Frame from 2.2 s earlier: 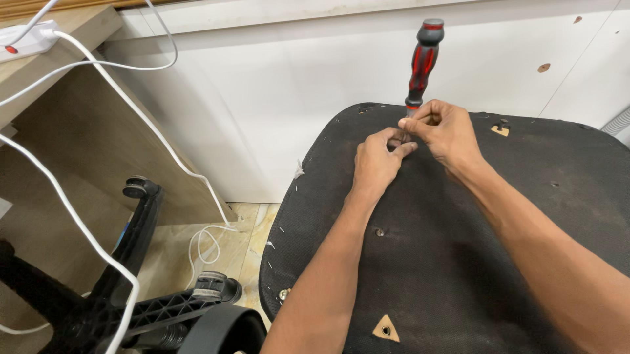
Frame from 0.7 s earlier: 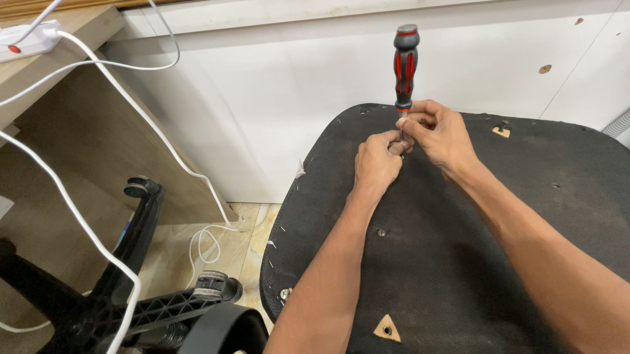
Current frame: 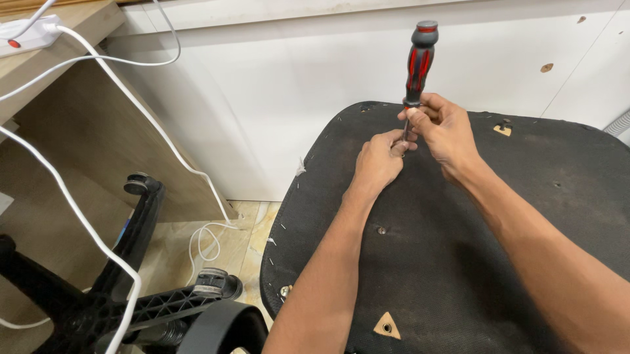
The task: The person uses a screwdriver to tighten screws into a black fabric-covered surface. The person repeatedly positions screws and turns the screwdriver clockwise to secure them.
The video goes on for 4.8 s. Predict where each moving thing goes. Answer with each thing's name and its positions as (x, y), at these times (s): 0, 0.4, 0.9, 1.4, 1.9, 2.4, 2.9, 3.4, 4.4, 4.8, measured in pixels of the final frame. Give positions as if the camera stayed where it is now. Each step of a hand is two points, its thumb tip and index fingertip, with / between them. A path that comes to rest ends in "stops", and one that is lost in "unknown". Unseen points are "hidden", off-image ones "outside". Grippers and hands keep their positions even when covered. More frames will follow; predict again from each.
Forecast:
right hand: (410, 112)/(406, 106) (410, 100)/(404, 94) (402, 106)/(414, 99) (401, 110)/(413, 99) (404, 109)/(420, 96) (404, 108)/(407, 98) (408, 105)/(402, 94) (408, 105)/(404, 98) (403, 106)/(419, 95) (399, 111)/(407, 109)

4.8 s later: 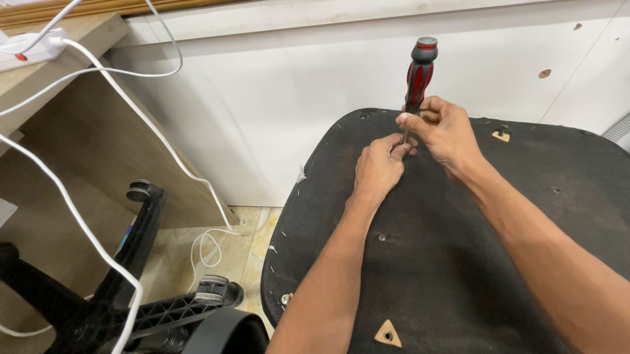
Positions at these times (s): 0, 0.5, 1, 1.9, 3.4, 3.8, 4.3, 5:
red and black screwdriver: (414, 96) (416, 98) (411, 99) (410, 101) (568, 125) (559, 117) (530, 102) (402, 144)
black fabric-covered chair seat: (453, 239) (453, 239) (453, 239) (453, 239) (439, 234) (425, 227) (412, 217) (420, 201)
silver-headed screw: hidden hidden (401, 166) (401, 168) hidden hidden (360, 147) (360, 147)
left hand: (406, 145)/(413, 145) (405, 145)/(411, 143) (405, 145)/(410, 148) (403, 147)/(410, 149) (386, 150)/(390, 151) (387, 138)/(386, 140) (427, 138)/(435, 141) (434, 112)/(431, 109)
right hand: (401, 119)/(409, 117) (409, 114)/(401, 110) (412, 113)/(399, 104) (410, 111)/(398, 111) (556, 133)/(563, 146) (551, 131)/(556, 141) (519, 122)/(524, 133) (419, 166)/(419, 160)

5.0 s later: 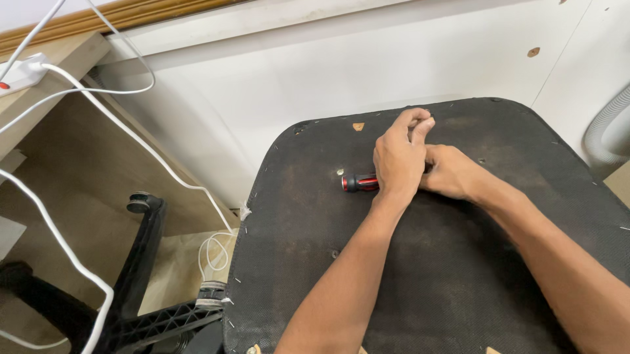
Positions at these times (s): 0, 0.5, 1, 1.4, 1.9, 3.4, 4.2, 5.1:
red and black screwdriver: (374, 182) (385, 172) (385, 172) (385, 172) (385, 172) (385, 172) (385, 172) (378, 174)
silver-headed screw: hidden (426, 144) (483, 134) (494, 146) (490, 151) hidden (491, 143) (459, 162)
left hand: (427, 123)/(424, 118) (422, 140)/(419, 118) (461, 150)/(446, 156) (483, 156)/(455, 160) (482, 154)/(455, 161) (475, 146)/(453, 162) (474, 147)/(453, 161) (429, 130)/(429, 124)
right hand: (414, 178)/(416, 169) (430, 150)/(430, 141) (487, 137)/(485, 128) (490, 147)/(489, 138) (489, 154)/(493, 146) (479, 154)/(495, 152) (481, 152)/(482, 141) (435, 168)/(440, 173)

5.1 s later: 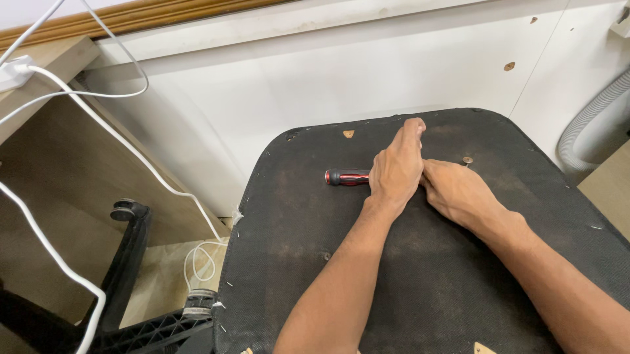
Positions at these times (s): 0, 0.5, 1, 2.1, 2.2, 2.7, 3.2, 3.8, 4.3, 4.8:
red and black screwdriver: (367, 177) (507, 77) (473, 85) (470, 91) (466, 92) (455, 87) (463, 91) (466, 93) (461, 92) (477, 92)
silver-headed screw: (468, 160) (468, 160) (468, 160) hidden hidden hidden hidden hidden hidden (453, 161)
left hand: (417, 138)/(417, 132) (417, 139)/(413, 137) (428, 149)/(431, 145) (445, 152)/(448, 150) (444, 153)/(446, 146) (448, 147)/(450, 145) (452, 151)/(454, 150) (453, 150)/(456, 149) (462, 150)/(457, 149) (459, 154)/(461, 154)
right hand: (424, 175)/(428, 180) (476, 118)/(471, 117) (449, 122)/(443, 123) (446, 129)/(443, 128) (450, 127)/(442, 128) (451, 129)/(444, 125) (452, 130)/(450, 127) (449, 130)/(457, 132) (455, 129)/(455, 127) (463, 127)/(457, 129)

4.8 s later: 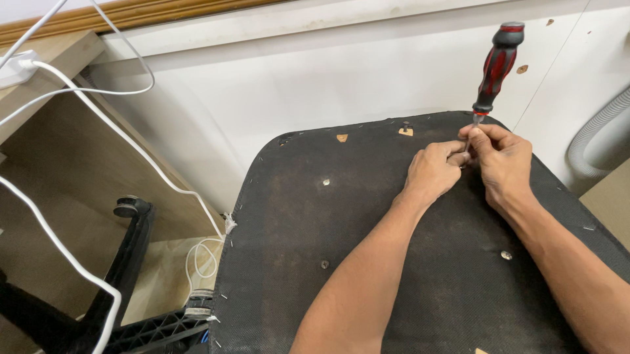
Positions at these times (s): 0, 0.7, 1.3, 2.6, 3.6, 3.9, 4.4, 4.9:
red and black screwdriver: (486, 94) (480, 97) (473, 99) (486, 103) (515, 103) (515, 104) (524, 114) (516, 109)
left hand: (467, 157)/(469, 156) (469, 151)/(467, 146) (469, 154)/(465, 147) (475, 152)/(472, 145) (486, 157)/(493, 147) (497, 158)/(492, 154) (488, 162)/(493, 158) (493, 156)/(492, 152)
right hand: (472, 129)/(464, 132) (466, 133)/(464, 135) (465, 134)/(461, 133) (467, 137)/(467, 139) (494, 135)/(491, 136) (495, 136)/(495, 136) (489, 137)/(496, 140) (489, 137)/(500, 140)

